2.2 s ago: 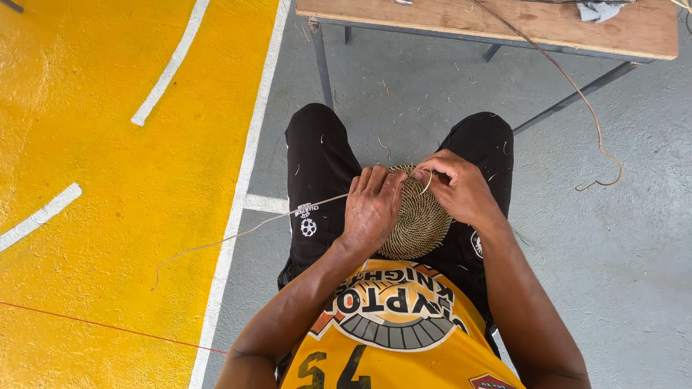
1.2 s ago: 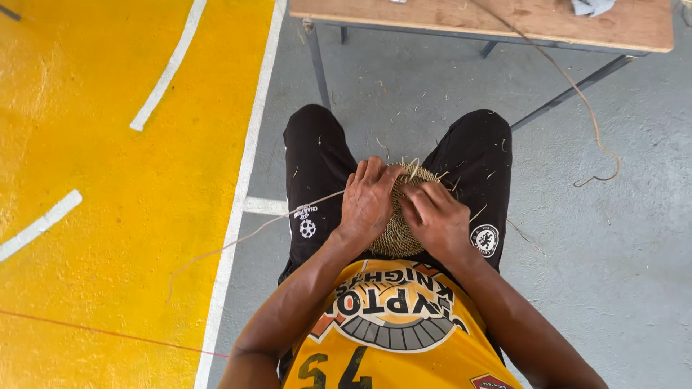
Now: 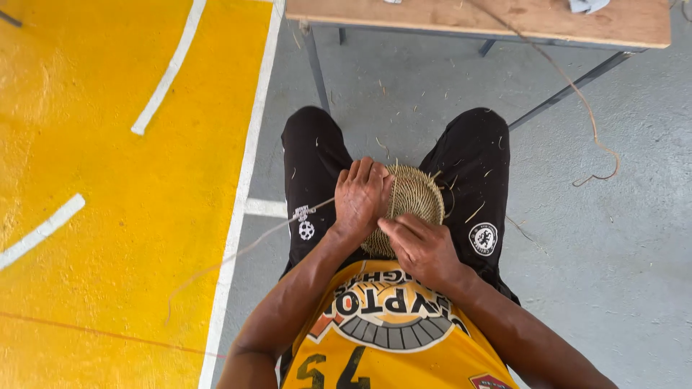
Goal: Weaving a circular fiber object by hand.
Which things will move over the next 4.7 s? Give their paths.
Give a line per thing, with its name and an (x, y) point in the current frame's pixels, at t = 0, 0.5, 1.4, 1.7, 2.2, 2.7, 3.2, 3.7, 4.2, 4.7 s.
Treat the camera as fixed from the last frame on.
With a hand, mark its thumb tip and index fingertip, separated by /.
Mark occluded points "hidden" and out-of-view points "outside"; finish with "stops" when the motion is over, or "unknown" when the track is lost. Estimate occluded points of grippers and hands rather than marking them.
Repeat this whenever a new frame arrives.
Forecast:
long tan core reed: (247, 249) (221, 187) (241, 255) (236, 208) (225, 212) (209, 234) (234, 271) (219, 284) (225, 286) (226, 271)
short pale weaving strip: (393, 196) (397, 202) (389, 211) (390, 210) (390, 211) hidden hidden hidden hidden (407, 199)
left hand: (390, 175)/(380, 176) (398, 179)/(392, 174) (386, 190)/(369, 190) (373, 189)/(356, 189) (358, 196)/(352, 187) (352, 206)/(333, 212) (352, 214)/(338, 219) (343, 219)/(332, 222) (351, 224)/(341, 228) (342, 219)/(333, 220)
right hand: (391, 232)/(385, 223) (413, 186)/(413, 173) (410, 187)/(417, 183) (411, 190)/(413, 183) (394, 187)/(404, 181) (397, 183)/(406, 178) (387, 188)/(398, 179) (385, 188)/(399, 180) (381, 191)/(392, 184) (450, 201)/(450, 195)

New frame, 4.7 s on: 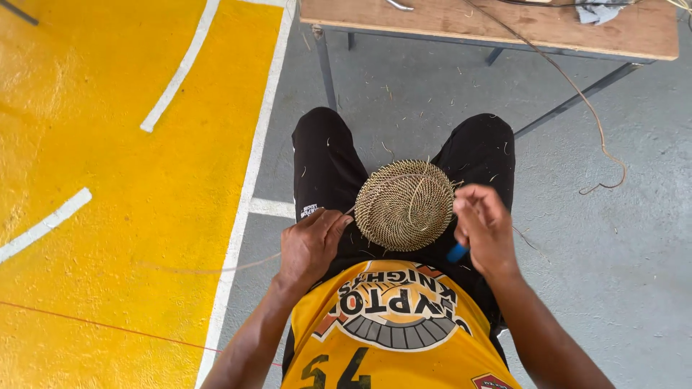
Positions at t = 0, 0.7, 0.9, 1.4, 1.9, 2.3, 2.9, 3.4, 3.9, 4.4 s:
long tan core reed: (232, 269) (256, 267) (255, 272) (277, 259) (275, 261) (275, 263) (281, 259) (287, 271) stops
short pale weaving strip: (412, 201) (405, 193) (400, 195) (403, 198) (399, 197) (404, 194) (441, 149) (424, 164) (427, 175) (427, 179)
left hand: (347, 219)/(339, 220) (341, 211)/(334, 206) (389, 190)/(377, 173) (401, 182)/(391, 174) (400, 184)/(388, 181) (398, 178)/(400, 170) (404, 182)/(401, 175) (400, 184)/(399, 177) (395, 189)/(398, 177) (386, 196)/(407, 177)
right hand: (455, 204)/(456, 197) (423, 178)/(426, 171) (420, 180)/(425, 175) (421, 182)/(426, 175) (417, 178)/(427, 180) (428, 189)/(432, 174) (434, 155)/(448, 137) (422, 156)/(422, 144) (429, 166)/(427, 159) (425, 171)/(423, 162)

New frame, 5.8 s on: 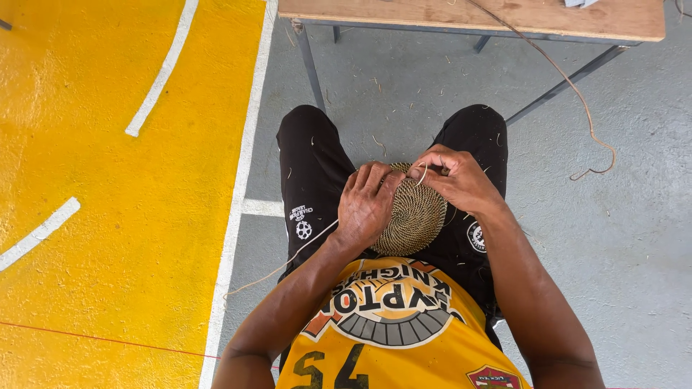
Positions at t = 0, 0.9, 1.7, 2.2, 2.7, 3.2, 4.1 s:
short pale weaving strip: (423, 174) (405, 164) (404, 165) (402, 168) (401, 179) (401, 174) (406, 173)
left hand: (392, 188)/(399, 172) (389, 174)/(388, 168) (390, 172)/(386, 170) (390, 174)/(385, 173) (390, 177)/(383, 173) (386, 178)/(385, 173) (386, 180)/(388, 168)
right hand: (413, 176)/(412, 174) (413, 177)/(415, 171) (404, 192)/(408, 187) (397, 185)/(402, 182) (400, 198)/(404, 190) (404, 164)/(399, 154) (404, 171)/(399, 167)

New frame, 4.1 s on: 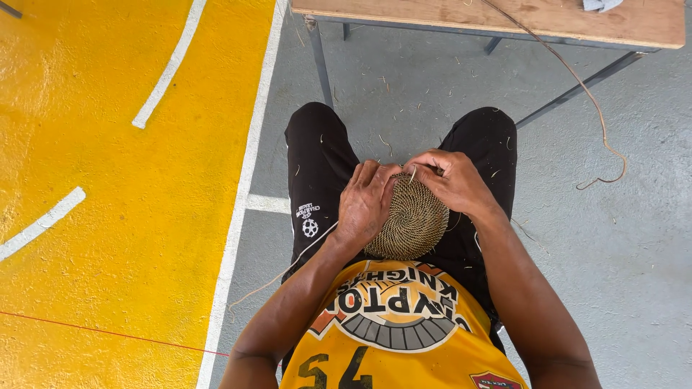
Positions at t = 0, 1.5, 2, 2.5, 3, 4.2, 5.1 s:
short pale weaving strip: (413, 174) (411, 162) (395, 189) (397, 178) (406, 166) (410, 172) (409, 173)
left hand: (393, 180)/(396, 168) (381, 181)/(398, 163) (387, 173)/(384, 170) (390, 176)/(382, 177) (378, 189)/(389, 172) (388, 183)/(391, 162) (394, 182)/(391, 177)
right hand: (411, 171)/(407, 168) (399, 181)/(403, 171) (401, 211)/(405, 210) (399, 185)/(401, 183) (410, 159)/(407, 146) (407, 169)/(403, 165) (406, 175)/(405, 173)

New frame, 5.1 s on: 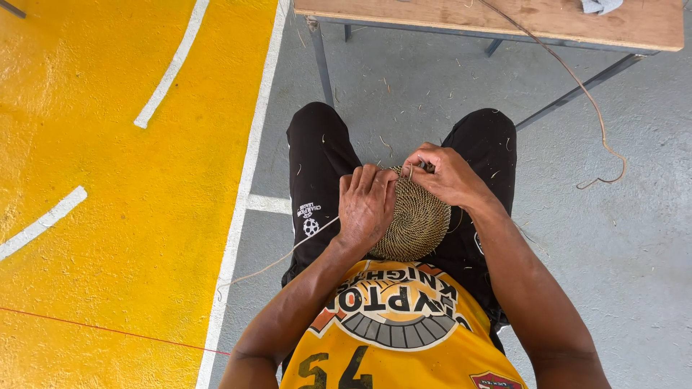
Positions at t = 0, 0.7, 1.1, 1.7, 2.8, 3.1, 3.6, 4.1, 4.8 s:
long tan core reed: (275, 263) (276, 267) (274, 273) (277, 275) (251, 227) (252, 251) stops
short pale weaving strip: (410, 173) (408, 173) (406, 168) hidden (405, 190) (403, 197) (400, 189) (412, 160) (407, 172)
right hand: (407, 175)/(406, 173) (410, 178)/(406, 168) (404, 181)/(407, 175) (404, 200)/(409, 187) (416, 187)/(420, 178) (414, 187)/(421, 186) (407, 189)/(416, 178) (411, 162)/(416, 146) (410, 168)/(405, 162)

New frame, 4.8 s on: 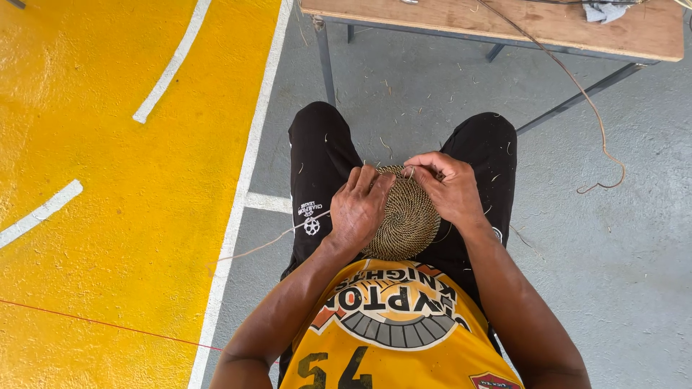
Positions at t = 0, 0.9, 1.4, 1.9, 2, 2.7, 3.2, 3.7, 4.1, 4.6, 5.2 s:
long tan core reed: (254, 250) (254, 250) (239, 260) (245, 254) (249, 257) (245, 255) (246, 259) (248, 262) (243, 257) stops
short pale weaving strip: (410, 173) (405, 174) hidden hidden hidden (401, 170) (395, 172) (393, 171) (391, 172) (393, 172) hidden
left hand: (390, 185)/(389, 175) (390, 186)/(389, 177) (377, 185)/(398, 163) (386, 179)/(388, 169) (390, 179)/(387, 172) (396, 184)/(386, 183) (394, 181)/(384, 180) (385, 184)/(383, 177) (385, 183)/(383, 176) (386, 181)/(386, 169) (383, 183)/(392, 163)
right hand: (412, 169)/(408, 163) (408, 175)/(404, 172) (402, 185)/(403, 179) (398, 199)/(403, 190) (399, 190)/(403, 182) (402, 166)/(404, 147) (398, 180)/(395, 164) (400, 177)/(398, 166) (399, 179)/(396, 170) (400, 180)/(395, 174) (399, 176)/(394, 168)

